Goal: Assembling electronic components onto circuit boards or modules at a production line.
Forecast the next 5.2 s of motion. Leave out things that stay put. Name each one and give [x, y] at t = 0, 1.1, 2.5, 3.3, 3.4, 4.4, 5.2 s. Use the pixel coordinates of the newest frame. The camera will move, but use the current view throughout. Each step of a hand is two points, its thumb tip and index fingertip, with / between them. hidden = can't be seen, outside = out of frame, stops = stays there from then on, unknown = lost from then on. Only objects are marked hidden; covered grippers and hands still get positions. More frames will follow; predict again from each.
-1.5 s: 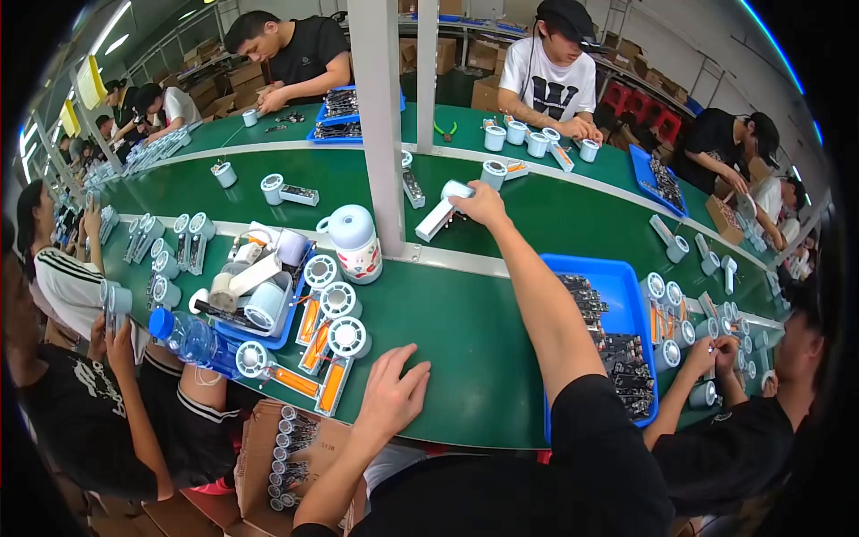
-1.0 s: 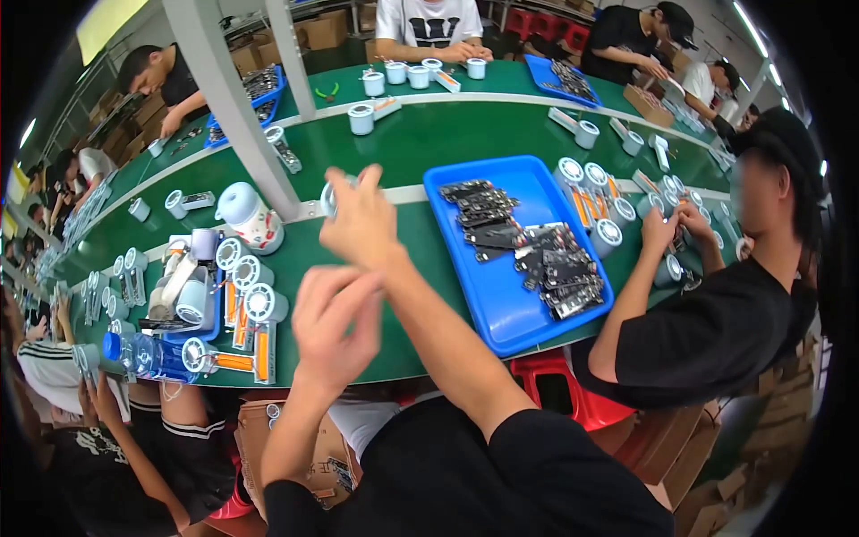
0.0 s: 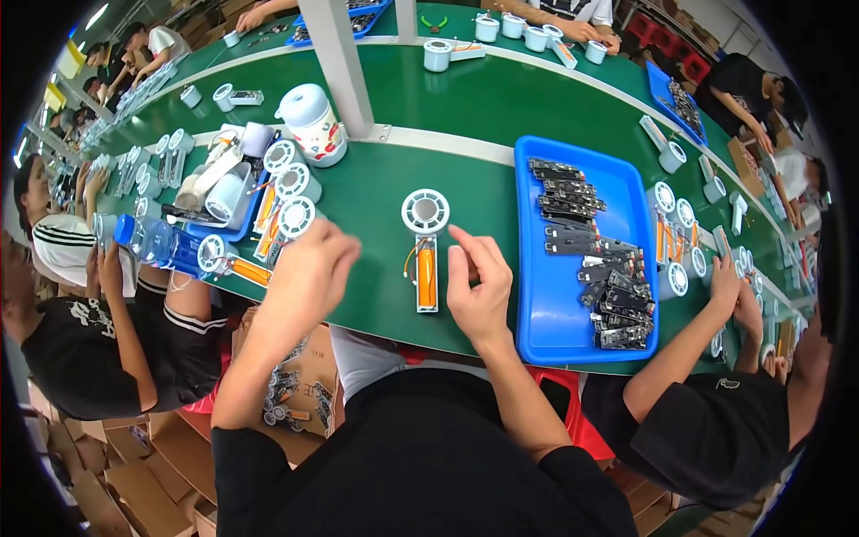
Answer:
black circuit board strip: hidden [386, 241] [382, 264] [385, 268] [383, 267] [375, 243] [371, 269]
left hand: [350, 253]/[355, 235] [404, 251]/[402, 249] [405, 258]/[404, 240] [405, 264]/[411, 245] [405, 264]/[410, 245] [397, 245]/[400, 229] [400, 260]/[407, 250]
right hand: [455, 257]/[454, 235] [423, 257]/[422, 254] [423, 259]/[423, 260] [427, 263]/[427, 262] [427, 263]/[427, 262] [428, 282]/[409, 264] [420, 262]/[417, 258]

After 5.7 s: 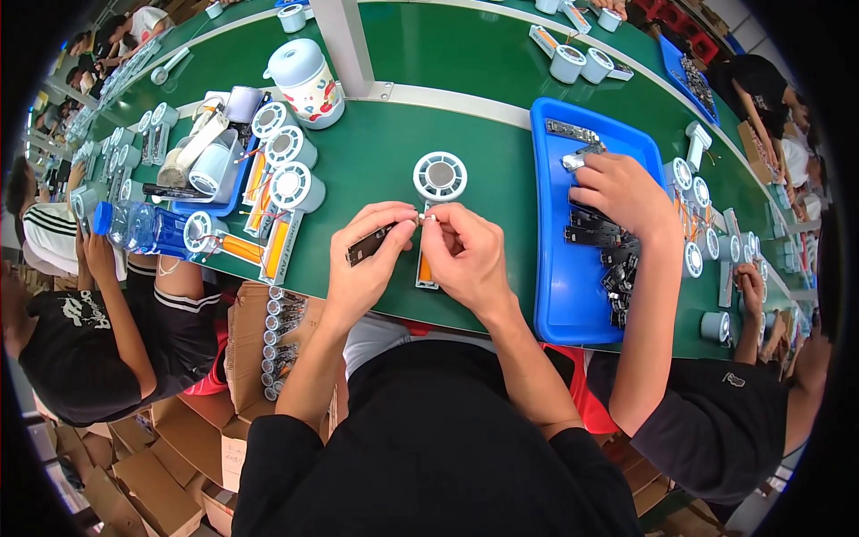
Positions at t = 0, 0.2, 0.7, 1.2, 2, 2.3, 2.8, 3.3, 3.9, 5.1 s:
black circuit board strip: [374, 242] [385, 239] [385, 243] [390, 254] [392, 263] [392, 257] [387, 256] [392, 240] [380, 238] [384, 247]
left hand: [410, 233]/[413, 213] [407, 238]/[409, 216] [411, 233]/[412, 213] [419, 242]/[419, 218] [417, 245]/[420, 219] [417, 251]/[420, 221] [409, 249]/[420, 222] [413, 230]/[422, 214] [405, 233]/[409, 216] [412, 240]/[413, 215]
right hand: [429, 232]/[427, 231] [440, 228]/[439, 228] [439, 228]/[435, 225] [444, 233]/[452, 237] [441, 231]/[445, 237] [440, 235]/[444, 241] [434, 233]/[434, 237] [436, 228]/[432, 225] [435, 229]/[433, 226] [440, 229]/[443, 236]

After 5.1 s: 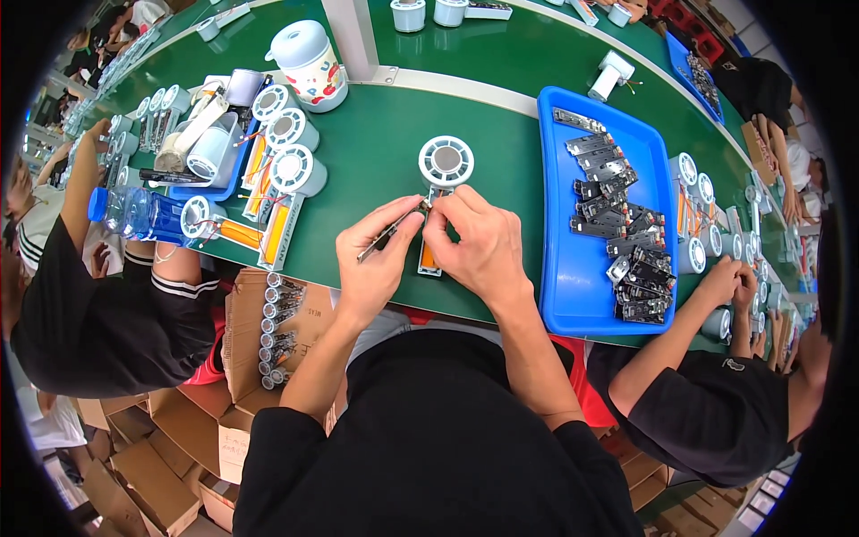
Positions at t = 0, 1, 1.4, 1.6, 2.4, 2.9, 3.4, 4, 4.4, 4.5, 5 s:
pale blue handheld fan body: [443, 184] [443, 184] [443, 184] [443, 184] [444, 200] [441, 209] [437, 202] [428, 196] stops
black circuit board strip: [387, 234] [394, 255] [387, 251] [387, 241] [483, 213] [465, 218] [454, 216] [451, 214] [451, 214] [449, 212] [450, 220]
left hand: [416, 227]/[417, 201] [413, 235]/[422, 207] [412, 237]/[425, 211] [412, 228]/[425, 201] [442, 208]/[457, 167] [433, 212]/[441, 189] [428, 216]/[436, 203] [426, 214]/[429, 203] [427, 217]/[432, 201] [431, 220]/[437, 202] [422, 211]/[435, 192]
right hand: [445, 216]/[447, 223] [439, 220]/[438, 222] [434, 221]/[439, 227] [443, 219]/[447, 213] [492, 218]/[482, 183] [477, 226]/[474, 190] [459, 233]/[466, 204] [462, 233]/[466, 210] [458, 231]/[462, 208] [456, 229]/[461, 206] [447, 225]/[450, 200]

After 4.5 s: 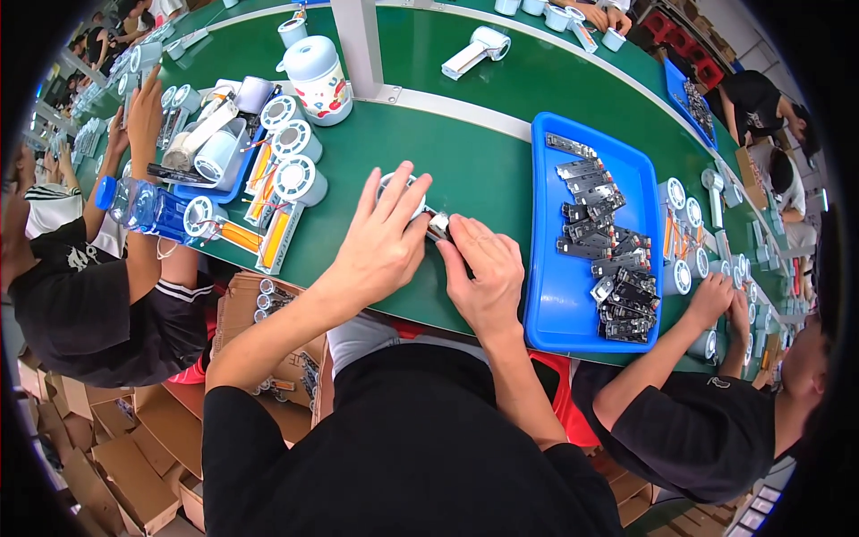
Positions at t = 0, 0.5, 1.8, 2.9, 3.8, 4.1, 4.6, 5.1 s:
pale blue handheld fan body: [423, 213] [417, 211] [399, 206] [426, 22] stops
black circuit board strip: [440, 228] [440, 235] [405, 221] [426, 37] stops
pale blue handheld fan body: [476, 51] [476, 51] [476, 51] hidden [422, 160] [432, 188] [433, 177] [426, 190]
black circuit board strip: hidden hidden hidden hidden hidden hidden [558, 180] [374, 182]
left hand: [424, 235]/[430, 218] [415, 227]/[429, 208] [411, 182]/[425, 163] [440, 172]/[438, 169] [545, 201]/[542, 187] [581, 226]/[573, 215] [525, 183]/[528, 181] [367, 200]/[380, 185]
right hand: [447, 245]/[452, 223] [438, 241]/[443, 217] [435, 239]/[433, 229] [398, 33]/[419, 25] [393, 163]/[421, 138] [417, 199]/[459, 160] [433, 220]/[443, 185] [462, 225]/[472, 190]

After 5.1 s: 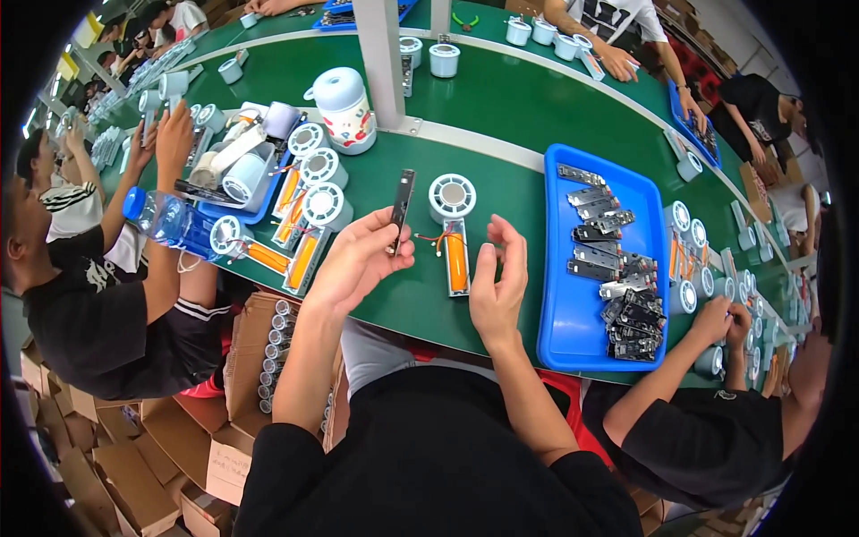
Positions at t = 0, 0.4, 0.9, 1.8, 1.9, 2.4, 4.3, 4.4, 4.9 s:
black circuit board strip: [401, 211] [385, 230] [399, 260] [418, 233] [417, 232] [414, 253] [405, 256] stops
left hand: [395, 228]/[406, 214] [395, 241]/[393, 225] [415, 269]/[415, 259] [435, 247]/[440, 251] [435, 248]/[440, 251] [430, 253]/[433, 245] [431, 252]/[432, 232] stops
right hand: [482, 253]/[491, 220] [450, 263]/[438, 228] [466, 269]/[444, 247] [448, 248]/[444, 242] [450, 248]/[445, 242] [447, 257]/[443, 256] stops

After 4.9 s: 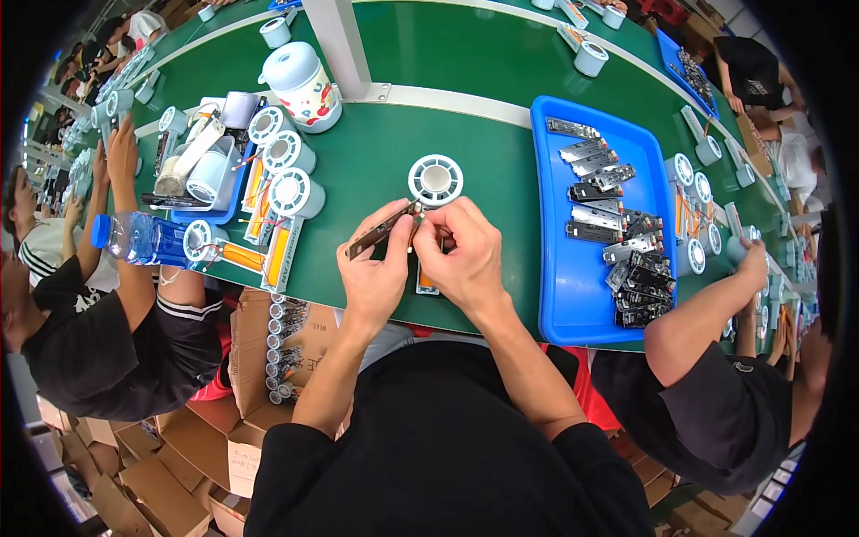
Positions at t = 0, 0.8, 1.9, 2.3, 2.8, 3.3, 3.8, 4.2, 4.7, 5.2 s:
black circuit board strip: [380, 231] [392, 250] [380, 239] [385, 250] [386, 242] [373, 204] [380, 228] [383, 252] [381, 223] [374, 231]
left hand: [411, 231]/[409, 207] [405, 237]/[417, 212] [405, 239]/[405, 212] [405, 236]/[414, 212] [404, 232]/[414, 212] [395, 209]/[402, 190] [404, 225]/[407, 200] [404, 229]/[413, 220] [413, 225]/[413, 215] [411, 227]/[414, 215]
right hand: [428, 226]/[429, 228] [429, 230]/[433, 232] [427, 233]/[432, 234] [429, 229]/[428, 231] [425, 230]/[428, 230] [414, 241]/[417, 230] [432, 233]/[434, 230] [427, 233]/[428, 234] [431, 229]/[430, 228] [433, 229]/[427, 225]

